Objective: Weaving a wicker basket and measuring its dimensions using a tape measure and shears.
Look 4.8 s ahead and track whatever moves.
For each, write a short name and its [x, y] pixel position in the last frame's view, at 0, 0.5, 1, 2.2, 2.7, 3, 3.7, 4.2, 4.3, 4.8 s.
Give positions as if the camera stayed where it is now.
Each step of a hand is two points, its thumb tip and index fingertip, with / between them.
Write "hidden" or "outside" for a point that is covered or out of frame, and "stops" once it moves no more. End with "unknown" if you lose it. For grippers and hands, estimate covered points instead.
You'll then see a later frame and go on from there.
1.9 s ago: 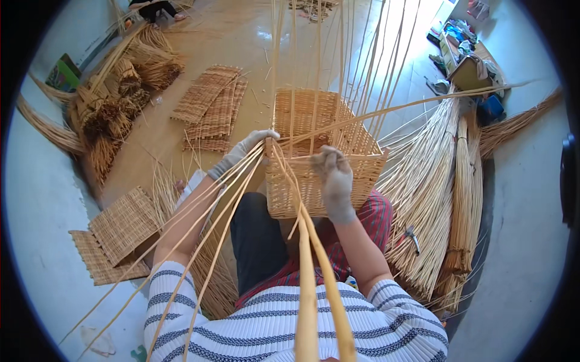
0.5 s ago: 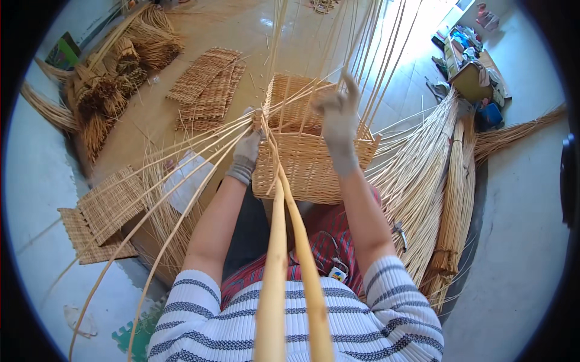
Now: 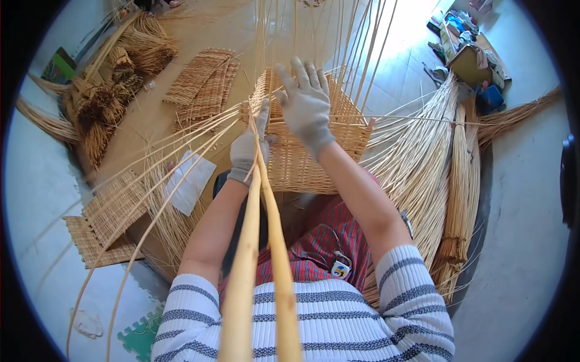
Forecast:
tape measure: [340, 269] [340, 269] [340, 269] [340, 269] [340, 269] [340, 269] [313, 224] [345, 123] [327, 114] [323, 107]
left hand: [269, 139]/[261, 106] [268, 137]/[261, 107] [279, 151]/[276, 120] [300, 117]/[296, 120] [335, 119]/[326, 122] [332, 131]/[326, 120] [316, 224]/[318, 216] [226, 110]/[229, 103] [237, 97]/[240, 93] [246, 99]/[247, 98]
right hand: [283, 93]/[283, 71] [289, 133]/[297, 106] [191, 192]/[140, 135] [345, 92]/[360, 72] [370, 94]/[380, 72] [350, 230]/[347, 221] [304, 219]/[311, 194] [334, 121]/[339, 130] [317, 113]/[325, 121] [313, 104]/[324, 110]

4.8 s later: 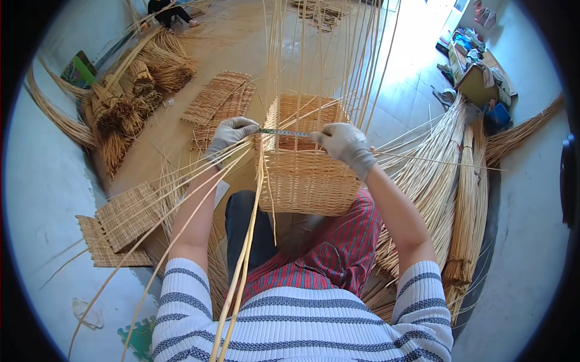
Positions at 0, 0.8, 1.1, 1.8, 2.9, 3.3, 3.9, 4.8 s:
rectangular wicker basket: [310, 156] [310, 156] [312, 157] [324, 157] [316, 160] [314, 156] stops
tape measure: [324, 138] [391, 149] [366, 203] hidden [354, 279] stops
left hand: [257, 127]/[258, 126] [253, 126]/[253, 124] [251, 146]/[251, 142] [276, 161]/[279, 139] [268, 171]/[266, 151] [287, 147]/[286, 142] [296, 140]/[285, 139] [337, 146]/[332, 125]
right hand: [317, 133]/[328, 138] [380, 146]/[387, 148] [366, 210]/[360, 208] [297, 101]/[317, 118] [350, 155]/[342, 154] [316, 111]/[319, 90] [359, 157]/[358, 153] [387, 150]/[389, 148]

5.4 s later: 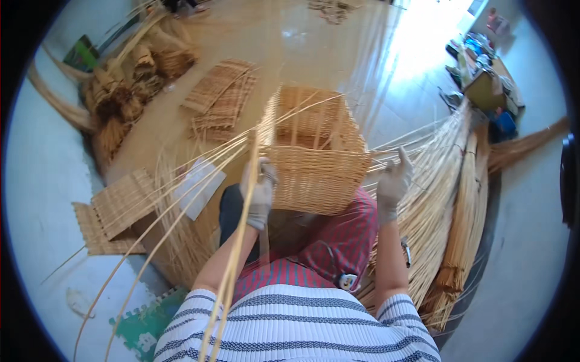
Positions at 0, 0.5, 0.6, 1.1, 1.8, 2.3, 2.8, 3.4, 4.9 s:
left hand: [283, 167]/[281, 156] [253, 149]/[256, 133] [262, 145]/[269, 124] [288, 151]/[274, 128] [281, 142]/[262, 126] [309, 141]/[304, 137] [343, 146]/[338, 143] [269, 150]/[260, 144] [288, 137]/[286, 130]
right hand: [391, 166]/[401, 154] [245, 200]/[249, 192] [258, 207]/[257, 198] [343, 146]/[340, 145] [347, 150]/[347, 145] [329, 114]/[339, 93] [369, 126]/[380, 110] [339, 171]/[354, 147] [312, 113]/[319, 94]

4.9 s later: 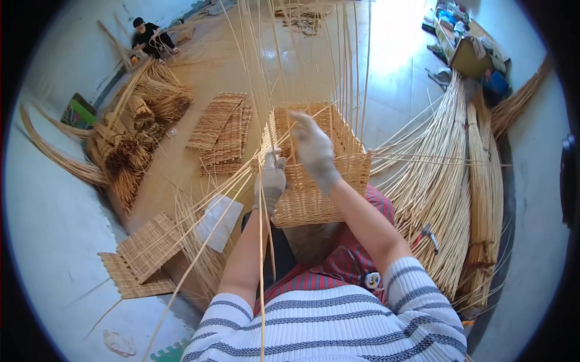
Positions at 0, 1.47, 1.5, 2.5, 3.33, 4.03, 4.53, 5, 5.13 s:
left hand: [285, 160]/[282, 154] [349, 173]/[362, 151] [345, 173]/[359, 151] [376, 148]/[374, 131] [278, 175]/[273, 154] [278, 167]/[272, 158] [273, 162]/[260, 152] [313, 161]/[312, 164] [314, 155]/[314, 163]
right hand: [300, 132]/[301, 114] [390, 122]/[394, 110] [396, 119]/[399, 109] [362, 146]/[371, 146] [315, 188]/[311, 181] [303, 186]/[305, 165] [319, 188]/[301, 176] [351, 166]/[351, 157] [331, 129]/[336, 108]

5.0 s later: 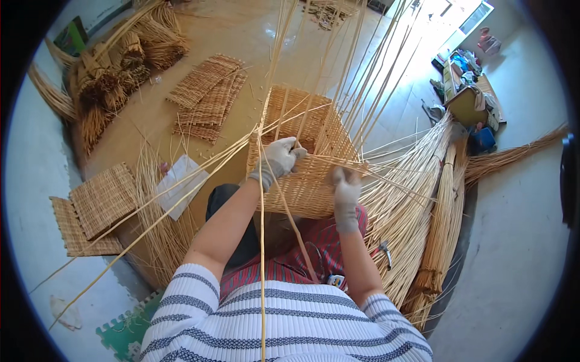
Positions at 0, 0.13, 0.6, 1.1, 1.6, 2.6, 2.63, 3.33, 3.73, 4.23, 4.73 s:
left hand: [304, 149]/[301, 152] [306, 144]/[303, 152] [303, 140]/[296, 151] [324, 178]/[336, 149] [305, 182]/[310, 164] [245, 153]/[241, 133] [242, 149]/[236, 131] [267, 168]/[281, 141] [306, 170]/[323, 147] [341, 167]/[356, 156] [251, 153]/[245, 146]
right hand: [339, 165]/[342, 157] [333, 124]/[345, 106] [312, 120]/[345, 90] [363, 130]/[375, 116] [318, 161]/[320, 146] [306, 128]/[296, 124] [315, 129]/[300, 130] [344, 134]/[362, 117] [373, 138]/[395, 123] [411, 164]/[412, 157] [321, 186]/[320, 176]

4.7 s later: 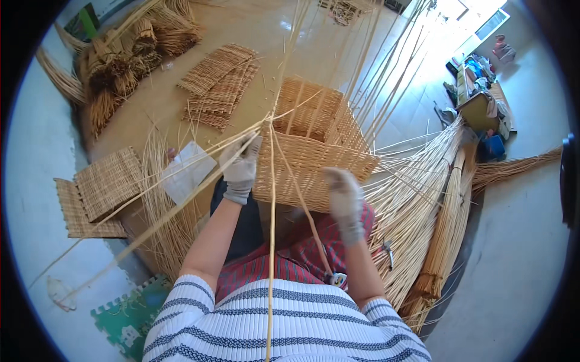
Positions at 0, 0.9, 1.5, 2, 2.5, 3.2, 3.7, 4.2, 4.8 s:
left hand: [259, 143]/[253, 136] [273, 132]/[269, 124] [318, 159]/[335, 139] [319, 163]/[336, 147] [256, 140]/[252, 131] [287, 159]/[296, 127] [316, 160]/[333, 141] [353, 168]/[364, 157] [257, 147]/[258, 131]
right hand: [327, 180]/[327, 170] [322, 108]/[342, 90] [375, 157]/[378, 150] [402, 187]/[405, 177] [250, 176]/[245, 162] [319, 90]/[346, 64] [390, 147]/[410, 138] [377, 159]/[382, 149] [241, 170]/[239, 160]

